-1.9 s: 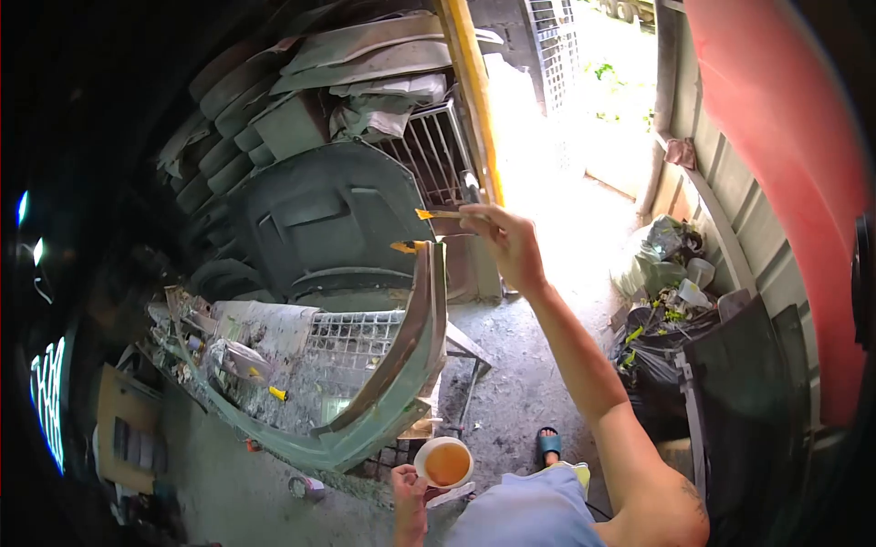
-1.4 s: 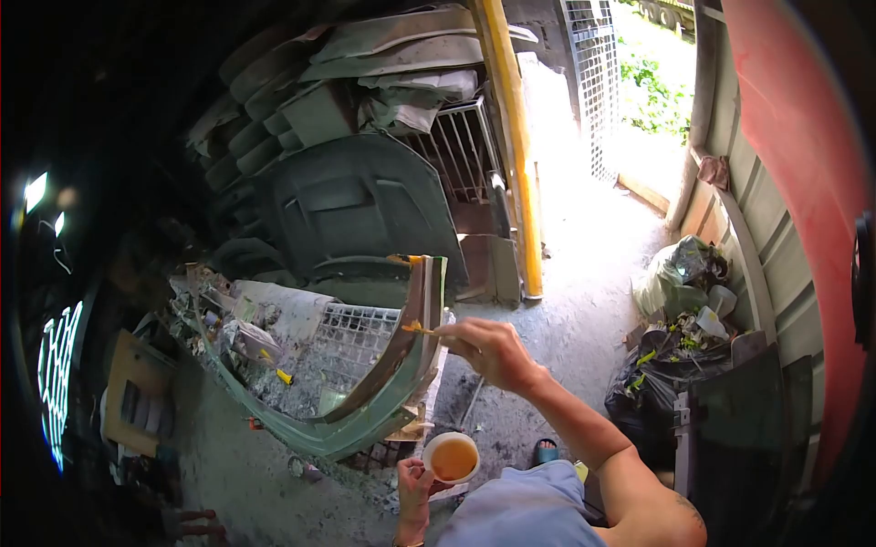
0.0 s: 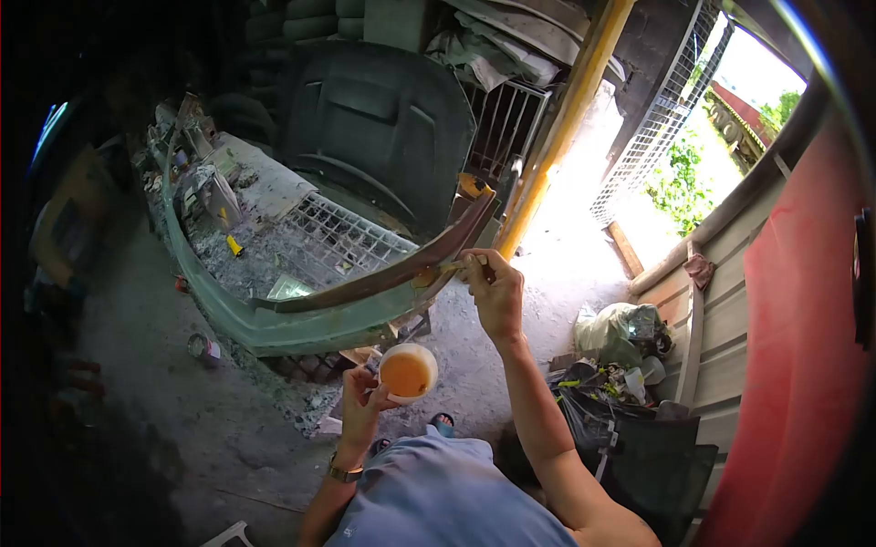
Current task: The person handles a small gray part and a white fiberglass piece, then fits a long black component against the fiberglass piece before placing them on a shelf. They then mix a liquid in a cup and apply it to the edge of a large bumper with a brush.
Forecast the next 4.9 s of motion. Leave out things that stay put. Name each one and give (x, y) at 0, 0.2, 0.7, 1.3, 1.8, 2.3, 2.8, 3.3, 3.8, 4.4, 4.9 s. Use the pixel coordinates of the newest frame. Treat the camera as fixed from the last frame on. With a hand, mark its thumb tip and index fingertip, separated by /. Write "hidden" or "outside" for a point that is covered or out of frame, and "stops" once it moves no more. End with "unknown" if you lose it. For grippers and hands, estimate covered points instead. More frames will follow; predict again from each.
white plastic cup: (408, 372) (397, 390) (383, 404) (374, 415) (378, 413) (383, 413) (410, 397) (427, 386) (439, 383) (444, 384) (450, 380)
small paintbrush: (449, 268) (450, 262) (427, 271) (393, 299) (377, 329) (437, 300) (516, 232) (474, 293) (487, 274) (536, 233) (501, 257)
left hand: (384, 384)/(371, 376) (374, 402)/(362, 394) (360, 414)/(350, 407) (353, 424)/(344, 417) (356, 421)/(347, 412) (361, 420)/(352, 413) (393, 406)/(379, 399) (412, 394)/(394, 390) (423, 390)/(409, 387) (431, 391)/(413, 388) (438, 387)/(420, 384)
right hand: (471, 259)/(466, 255) (458, 280)/(458, 266) (440, 284)/(437, 268) (402, 300)/(404, 291) (386, 337)/(385, 323) (433, 326)/(436, 306) (519, 243)/(523, 229) (485, 305)/(485, 291) (497, 297)/(502, 281) (543, 263)/(551, 247) (515, 269)/(513, 257)

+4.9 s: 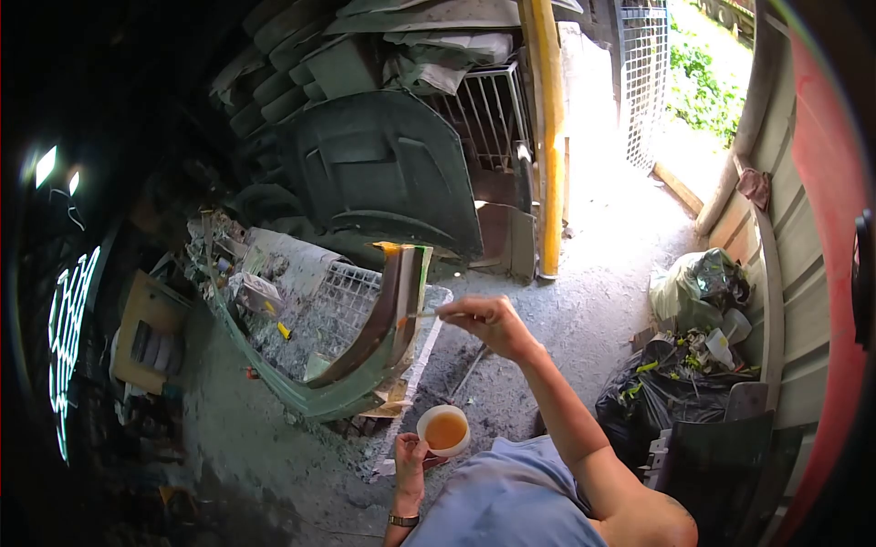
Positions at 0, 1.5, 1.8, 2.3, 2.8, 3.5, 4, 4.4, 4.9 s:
white plastic cup: (443, 431) (439, 430) (437, 434) (433, 444) (422, 455) (419, 457) (420, 454) (428, 447) (433, 449)
small paintbrush: (426, 316) (406, 285) (393, 362) (373, 312) (354, 392) (367, 366) (355, 386) (388, 314) (369, 362)
left hand: (424, 442)/(417, 438) (419, 442)/(413, 436) (415, 447)/(412, 441) (412, 456)/(408, 448) (405, 467)/(400, 459) (401, 467)/(398, 458) (402, 465)/(399, 456) (408, 459)/(403, 450) (414, 460)/(409, 451)
right hand: (450, 322)/(440, 311) (430, 314)/(422, 296) (408, 387)/(396, 370) (386, 335)/(383, 322) (362, 392)/(358, 383) (374, 374)/(369, 365) (354, 398)/(351, 390) (403, 345)/(394, 331) (382, 385)/(368, 373)

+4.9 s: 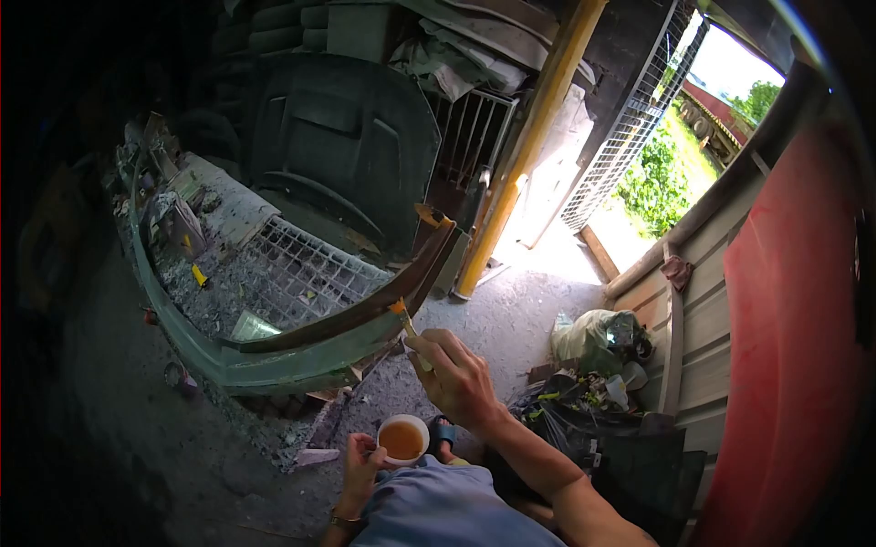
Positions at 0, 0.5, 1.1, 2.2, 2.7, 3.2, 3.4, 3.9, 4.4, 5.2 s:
white plastic cup: (402, 439) (400, 441) (376, 448) (454, 350) (465, 308) (473, 278) (467, 287) (465, 304) stops
small paintbrush: (411, 330) (388, 362) (370, 394) (490, 319) (482, 278) (488, 231) (480, 214) (451, 194) (472, 164) (461, 184)
left hand: (382, 450)/(371, 441) (379, 453)/(368, 445) (359, 461)/(348, 455) (441, 361)/(423, 358) (455, 318)/(439, 321) (476, 291)/(464, 301) (471, 302)/(460, 312) (468, 321)/(460, 328) stops
right hand: (416, 358)/(413, 341) (423, 365)/(415, 358) (387, 393)/(378, 386) (499, 323)/(489, 318) (487, 270)/(483, 269) (488, 210)/(490, 219) (484, 192)/(483, 201) (461, 187)/(454, 188) (478, 166)/(470, 164) (472, 181)/(467, 178)

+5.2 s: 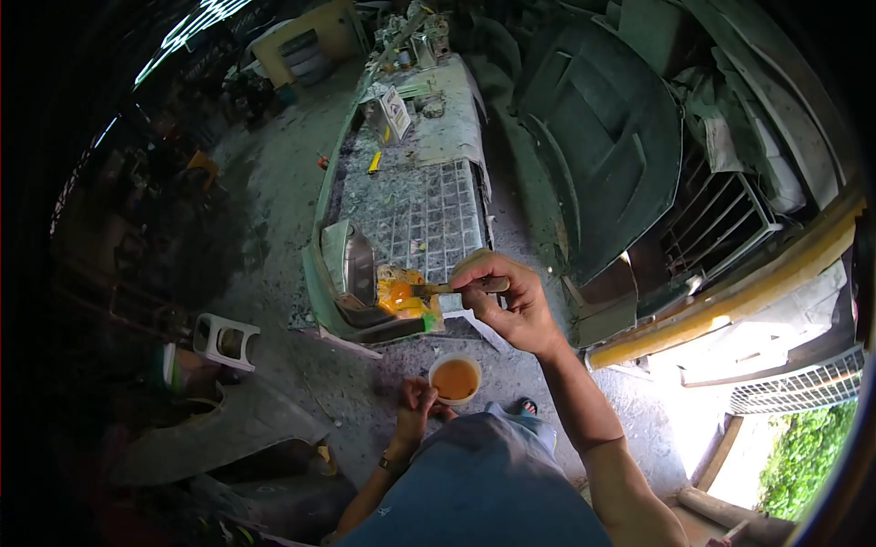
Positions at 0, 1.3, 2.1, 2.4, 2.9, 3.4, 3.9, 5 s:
white plastic cup: (454, 379) (443, 379) (395, 392) (395, 391) (399, 396) (379, 392) (316, 364) (265, 310)
small paintbrush: (438, 289) (407, 342) (351, 343) (339, 336) (401, 335) (339, 342) (302, 328) (291, 274)
left hand: (431, 390)/(425, 386) (420, 380)/(416, 374) (386, 393)/(388, 379) (379, 388)/(382, 377) (381, 390)/(383, 380) (360, 389)/(365, 382) (297, 364)/(303, 355) (252, 303)/(264, 302)
right hand: (469, 296)/(459, 287) (416, 366)/(412, 346) (339, 370)/(341, 348) (338, 351)/(336, 339) (405, 351)/(411, 342) (333, 367)/(325, 350) (305, 350)/(300, 332) (286, 288)/(287, 271)

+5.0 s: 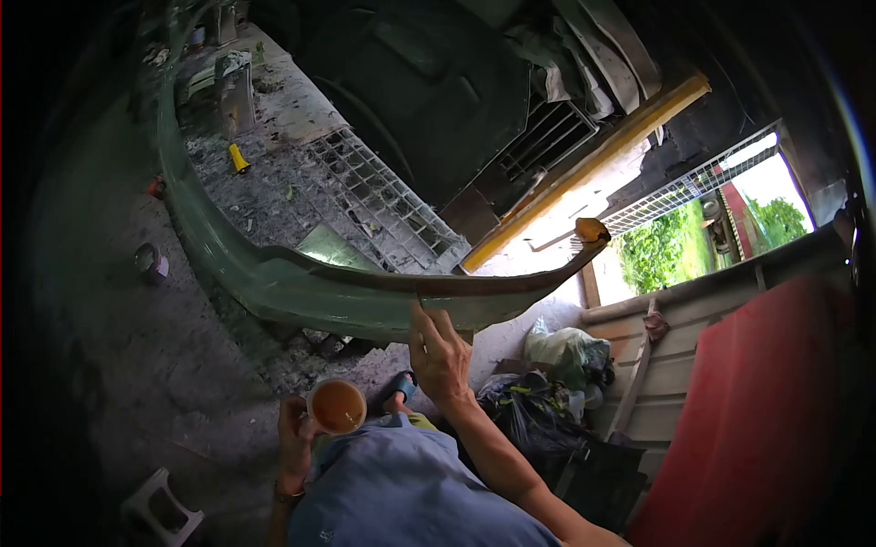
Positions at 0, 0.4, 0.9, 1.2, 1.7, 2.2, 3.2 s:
white plastic cup: (337, 406) (330, 406) (345, 402) (323, 416) (312, 424) (316, 419) (341, 416)
small paintbrush: (422, 304) (375, 299) (361, 303) (353, 306) (340, 310) (271, 309) hidden
left hand: (315, 417)/(308, 404) (307, 419)/(302, 404) (323, 416)/(313, 401) (304, 437)/(294, 420) (300, 444)/(286, 432) (306, 442)/(291, 430) (330, 442)/(314, 426)
right hand: (416, 330)/(414, 305) (379, 326)/(375, 301) (462, 305)/(464, 298) (327, 284)/(330, 280) (364, 315)/(354, 311) (273, 297)/(275, 289) (402, 303)/(406, 298)

